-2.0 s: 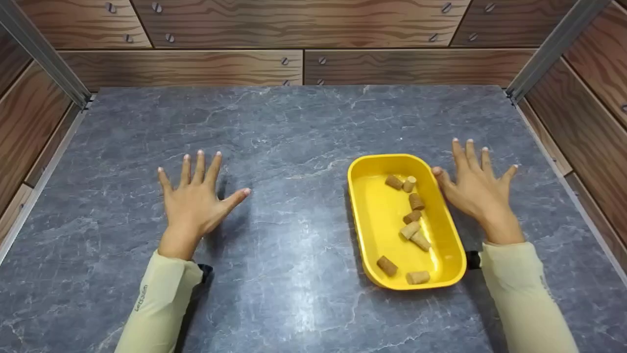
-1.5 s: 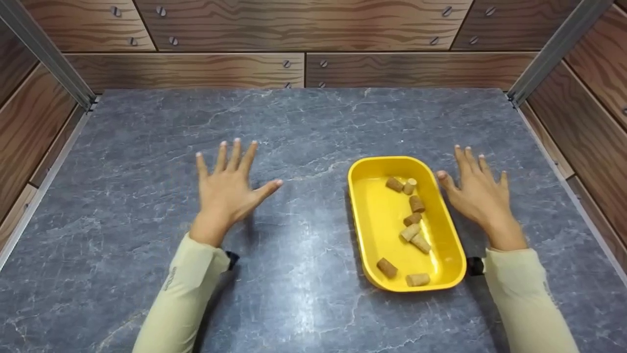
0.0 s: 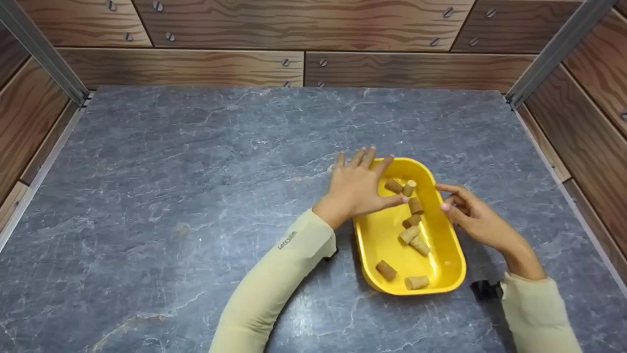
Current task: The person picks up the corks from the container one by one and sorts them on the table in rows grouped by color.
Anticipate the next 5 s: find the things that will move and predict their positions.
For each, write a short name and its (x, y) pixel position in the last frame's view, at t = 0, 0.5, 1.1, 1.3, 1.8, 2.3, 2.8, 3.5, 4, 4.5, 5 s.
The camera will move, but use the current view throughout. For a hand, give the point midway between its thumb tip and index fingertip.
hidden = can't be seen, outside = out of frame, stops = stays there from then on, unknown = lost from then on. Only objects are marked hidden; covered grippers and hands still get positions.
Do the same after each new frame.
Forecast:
light tan cork: (409, 234) (409, 234) (409, 234) (409, 234) (409, 234) (409, 234) (408, 235) (374, 207) (327, 199) (317, 204) (316, 205)
left hand: (407, 181) (427, 198) (431, 214) (426, 220) (424, 225) (420, 235) (414, 239) (384, 211) (338, 204) (329, 209) (327, 210)

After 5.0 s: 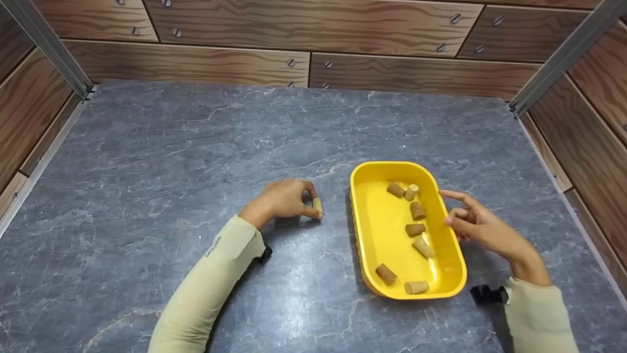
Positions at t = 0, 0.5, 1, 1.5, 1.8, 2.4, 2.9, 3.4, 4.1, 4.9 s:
dark brown cork: (386, 274) (386, 274) (386, 274) (386, 274) (386, 274) (386, 274) (393, 271) (411, 245) (365, 211) (314, 233)
left hand: (328, 211) (340, 202) (392, 222) (419, 257) (421, 272) (402, 280) (398, 282) (413, 261) (377, 225) (328, 242)

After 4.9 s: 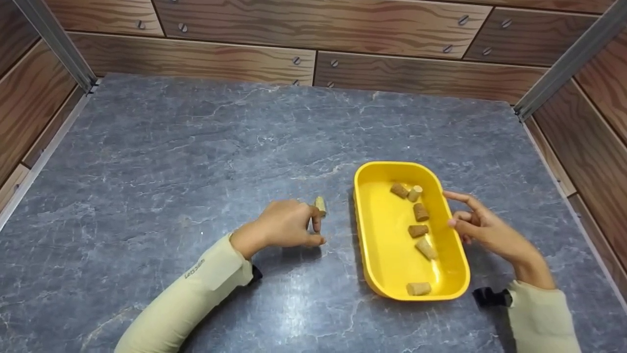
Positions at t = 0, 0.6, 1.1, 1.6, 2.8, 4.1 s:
dark brown cork: (316, 231) (312, 233) (311, 241) (310, 238) (321, 247) (321, 247)
left hand: (331, 241) (325, 243) (325, 245) (322, 242) (348, 243) (436, 283)

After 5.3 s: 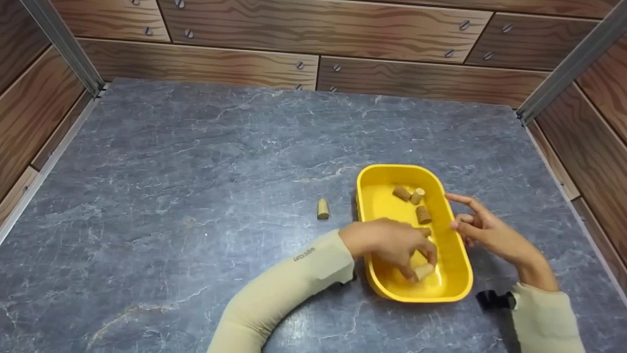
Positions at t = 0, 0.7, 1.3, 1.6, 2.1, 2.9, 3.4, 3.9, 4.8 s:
light tan cork: (423, 273) (367, 226) (310, 215) (302, 208) (297, 208) (307, 209) stops
left hand: (428, 277) (376, 234) (323, 220) (315, 214) (308, 215) (322, 197) (361, 193) (403, 209) (434, 235)

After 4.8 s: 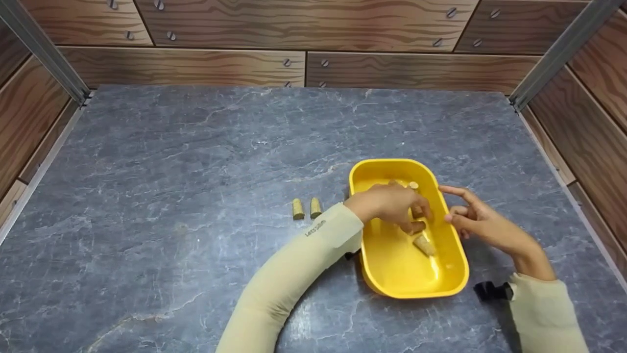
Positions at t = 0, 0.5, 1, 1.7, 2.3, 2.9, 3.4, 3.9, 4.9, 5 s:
dark brown cork: (416, 227) (416, 228) (407, 209) (347, 203) (303, 245) (300, 249) (303, 248) (299, 247) stops
left hand: (429, 229) (427, 231) (412, 217) (355, 209) (314, 248) (311, 254) (309, 254) (305, 251) stops

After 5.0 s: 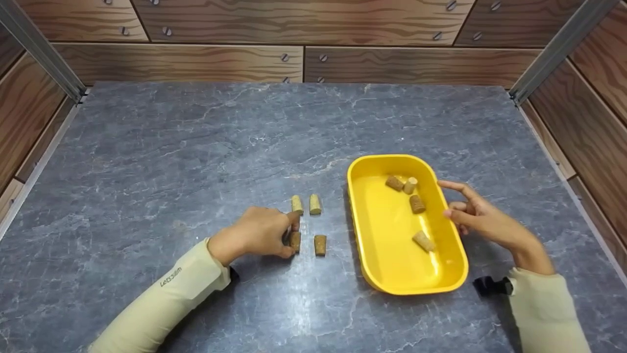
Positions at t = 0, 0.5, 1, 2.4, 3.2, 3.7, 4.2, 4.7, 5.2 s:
light tan cork: (424, 241) (424, 241) (424, 241) (425, 241) (423, 245) (423, 247) (421, 248) (420, 239) (365, 203)
left hand: (303, 247) (312, 238) (366, 222) (429, 243) (422, 250) (428, 254) (426, 250) (425, 243) (374, 208)

